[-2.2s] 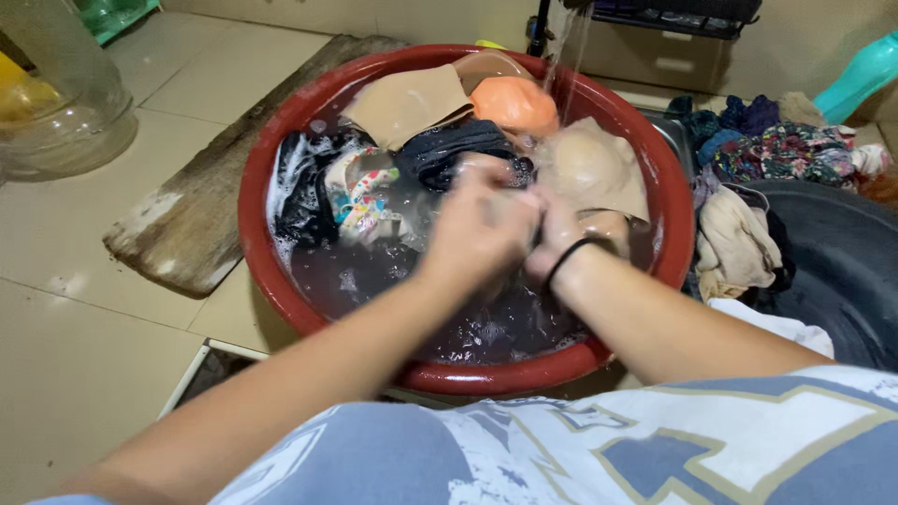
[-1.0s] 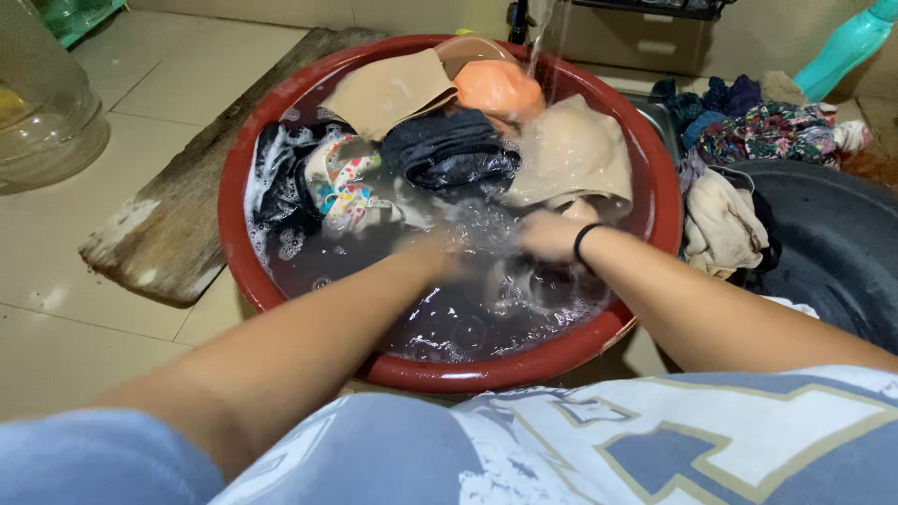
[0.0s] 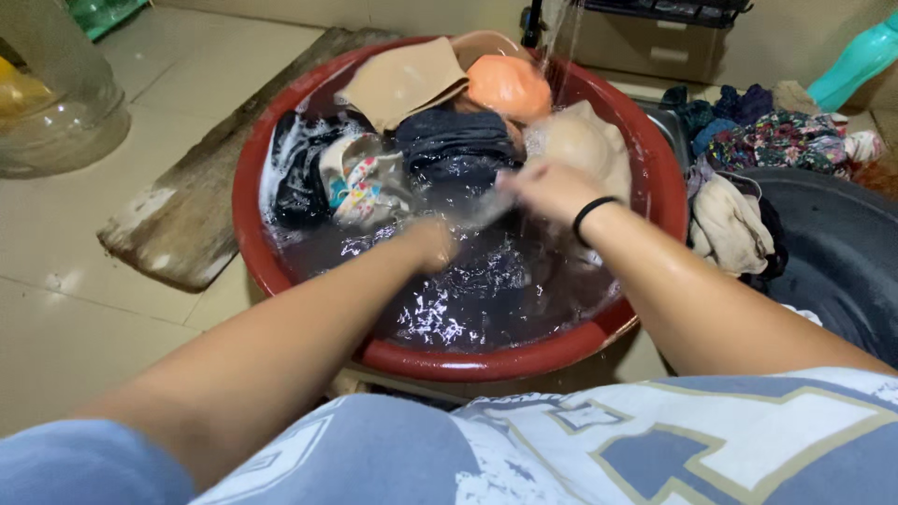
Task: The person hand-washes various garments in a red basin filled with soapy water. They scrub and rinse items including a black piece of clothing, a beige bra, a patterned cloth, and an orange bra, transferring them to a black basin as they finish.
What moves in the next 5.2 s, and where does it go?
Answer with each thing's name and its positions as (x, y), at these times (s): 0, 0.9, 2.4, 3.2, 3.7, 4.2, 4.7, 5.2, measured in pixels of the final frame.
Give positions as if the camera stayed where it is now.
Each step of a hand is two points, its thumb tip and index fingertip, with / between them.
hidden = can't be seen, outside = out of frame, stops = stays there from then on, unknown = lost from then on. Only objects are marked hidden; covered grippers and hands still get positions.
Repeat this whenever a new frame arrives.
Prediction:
grey-beige bra: (480, 210) (485, 188) (518, 150) (465, 179) (501, 195) (537, 188) (682, 157) (807, 219)
left hand: (452, 246)/(445, 242) (486, 235)/(475, 179) (500, 161)/(504, 112) (424, 143)/(457, 152) (496, 139)/(493, 173) (563, 202)/(535, 169) (676, 140)/(639, 132) (771, 232)/(769, 195)
right hand: (510, 184)/(528, 199) (486, 131)/(486, 140) (525, 142)/(494, 146) (472, 137)/(470, 173) (511, 169)/(493, 169) (572, 168)/(535, 170) (725, 168)/(699, 169) (809, 231)/(810, 199)

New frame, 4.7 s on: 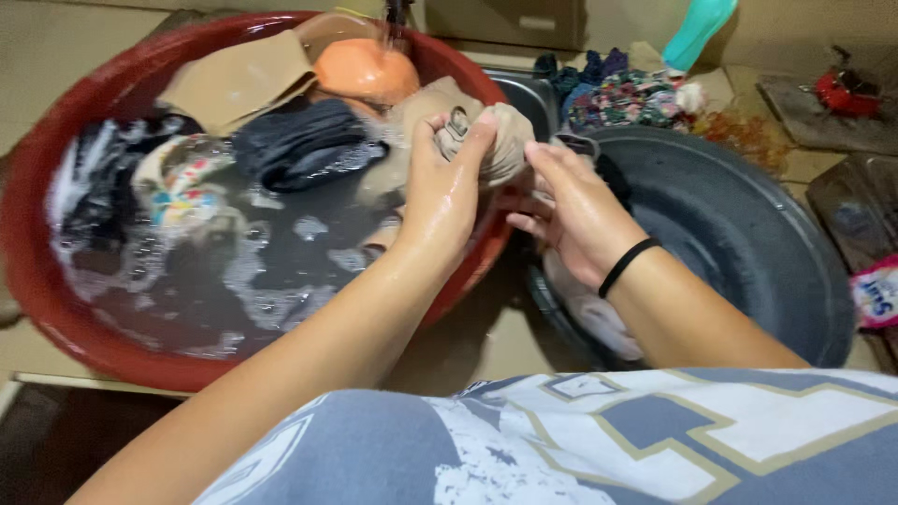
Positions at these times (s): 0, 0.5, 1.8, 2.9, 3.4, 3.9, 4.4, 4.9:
grey-beige bra: (491, 140) (624, 192) (574, 214) stops
tan bra with dark brown straps: (384, 238) (384, 238) (384, 238) (375, 209) (341, 254) (332, 233) (220, 236) (303, 233)
left hand: (484, 123)/(463, 116) (601, 208)/(597, 172) (240, 232)/(208, 171) (342, 197)/(348, 208) (360, 185)/(364, 188) (312, 193)/(301, 212) (330, 276)/(308, 227) (248, 217)/(262, 190)
right hand: (534, 149)/(525, 151) (635, 203)/(638, 172) (325, 216)/(321, 212) (427, 163)/(419, 174) (361, 196)/(345, 218) (398, 182)/(375, 194) (362, 260)/(326, 232) (396, 191)/(380, 207)

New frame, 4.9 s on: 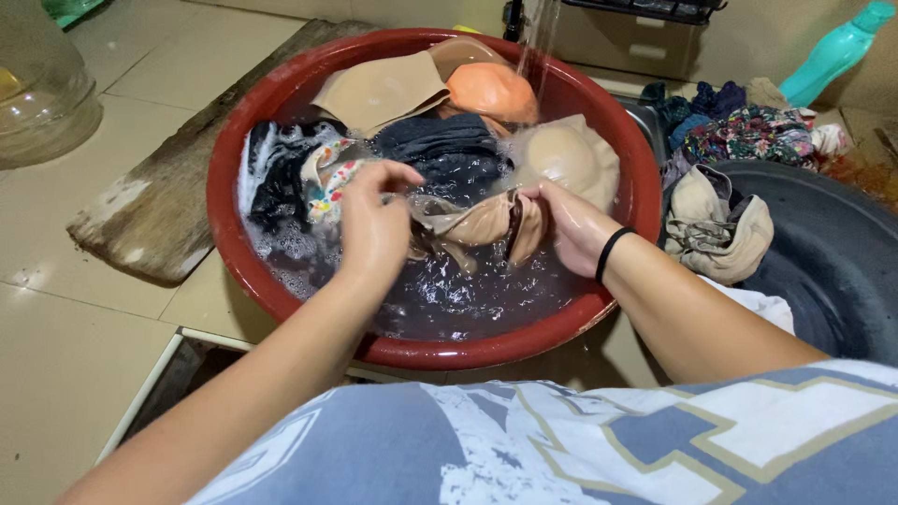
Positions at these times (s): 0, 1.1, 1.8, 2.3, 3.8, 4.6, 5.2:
tan bra with dark brown straps: (484, 222) (499, 260) (520, 217) (485, 249) (589, 149) (588, 152) (575, 194)
left hand: (402, 204)/(417, 180) (511, 206)/(509, 210) (455, 187)/(445, 192) (469, 234)/(465, 223) (533, 65)/(534, 52) (557, 69)/(547, 39) (569, 130)/(573, 110)
right hand: (527, 192)/(508, 206) (490, 217)/(473, 223) (547, 163)/(511, 188) (484, 250)/(487, 248) (616, 96)/(607, 102) (621, 118)/(616, 123) (579, 157)/(576, 163)

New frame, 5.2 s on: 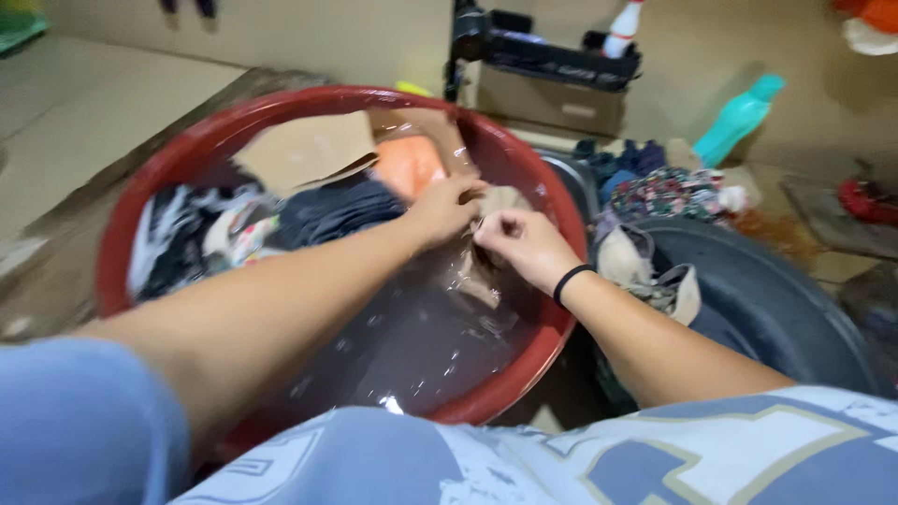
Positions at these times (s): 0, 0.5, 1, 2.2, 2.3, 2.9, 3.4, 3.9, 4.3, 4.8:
tan bra with dark brown straps: (477, 274) (382, 329) hidden (341, 392) (346, 389) (371, 375) (345, 337) (327, 321) (331, 246) (339, 290)
left hand: (479, 205)/(484, 185) (361, 281)/(350, 279) (410, 313)/(414, 303) (373, 281)/(369, 284) (405, 319)/(400, 312) (327, 356)/(332, 324) (315, 357)/(331, 307) (345, 378)/(329, 292) (322, 260)/(328, 204) (370, 344)/(373, 298)
right hand: (482, 236)/(481, 240) (402, 265)/(378, 278) (360, 277)/(342, 287) (343, 275)/(325, 286) (344, 279)/(322, 290) (387, 339)/(393, 330) (388, 286)/(398, 291) (352, 265)/(352, 279) (384, 256)/(355, 276) (341, 234)/(353, 234)

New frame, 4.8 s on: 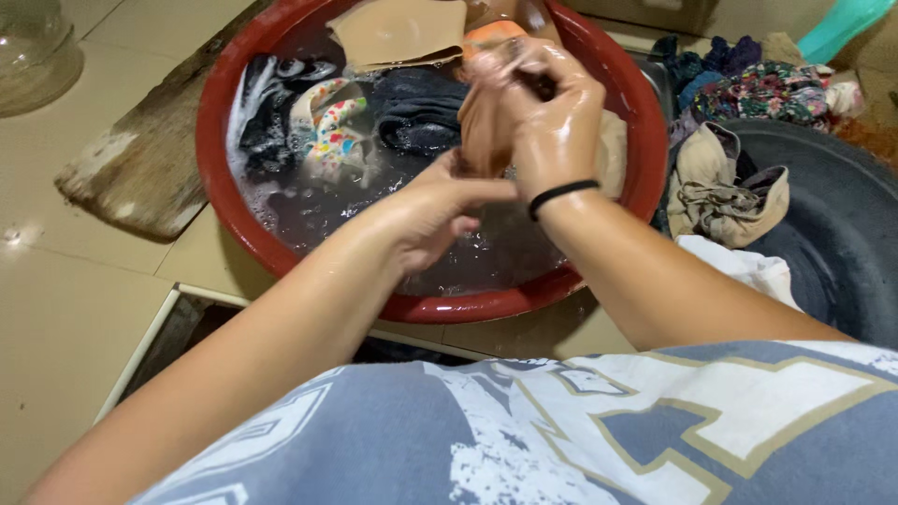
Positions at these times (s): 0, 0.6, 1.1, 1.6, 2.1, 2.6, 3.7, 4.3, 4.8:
tan bra with dark brown straps: (491, 123) (486, 141) (539, 149) (689, 170) (777, 139) hidden (735, 193) stops
white bra with colorful pattern: (331, 126) (331, 126) (331, 126) (331, 126) (331, 126) (331, 126) (338, 131) (390, 143) (473, 202)
left hand: (499, 195)/(490, 159) (469, 55)/(478, 101) (591, 130)/(560, 145) (703, 188)/(685, 149) (795, 138)/(758, 131) (721, 201)/(736, 168) (372, 183)/(329, 127) (465, 159)/(457, 122) (422, 177)/(423, 154)
right hand: (488, 68)/(499, 70) (510, 93)/(494, 100) (525, 140)/(513, 139) (749, 106)/(714, 117) (860, 98)/(886, 76) (757, 181)/(755, 168) (654, 155)/(650, 130) (456, 127)/(424, 159) (514, 134)/(486, 153)

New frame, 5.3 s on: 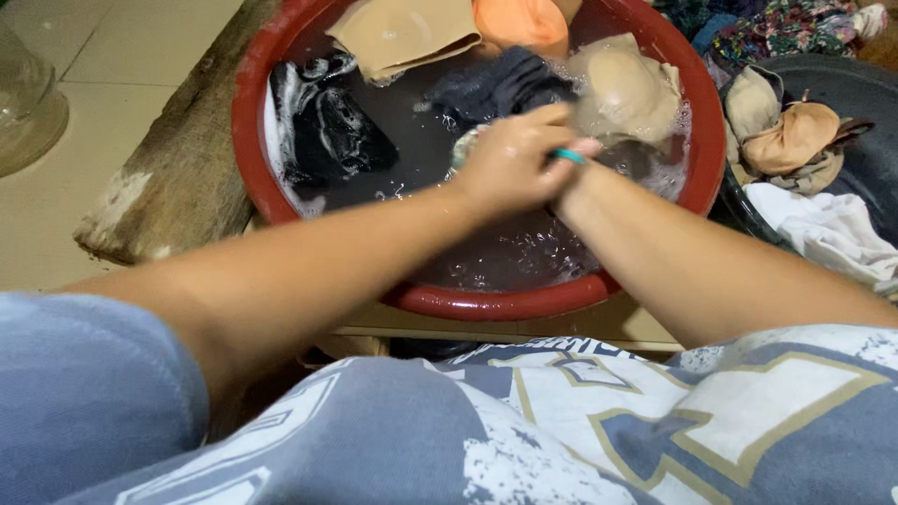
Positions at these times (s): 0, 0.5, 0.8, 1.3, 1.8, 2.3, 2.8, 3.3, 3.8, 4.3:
white bra with colorful pattern: (474, 147) (534, 158) (548, 146) (500, 171) (522, 125) (518, 137) (499, 115) (485, 184) (515, 153) (518, 164)
left hand: (568, 153)/(578, 138) (525, 137)/(520, 136) (409, 124)/(405, 87) (449, 173)/(456, 158) (511, 86)/(509, 89) (516, 112)/(503, 114) (471, 63)/(495, 69) (445, 167)/(446, 173) (443, 171)/(449, 145) (485, 136)/(473, 131)
right hand: (516, 119)/(493, 122) (541, 104)/(521, 124) (589, 113)/(605, 123) (524, 198)/(535, 139) (538, 86)/(511, 100) (523, 87)/(494, 102) (530, 87)/(526, 103) (520, 171)/(548, 159) (559, 92)/(550, 108) (554, 110)/(523, 122)

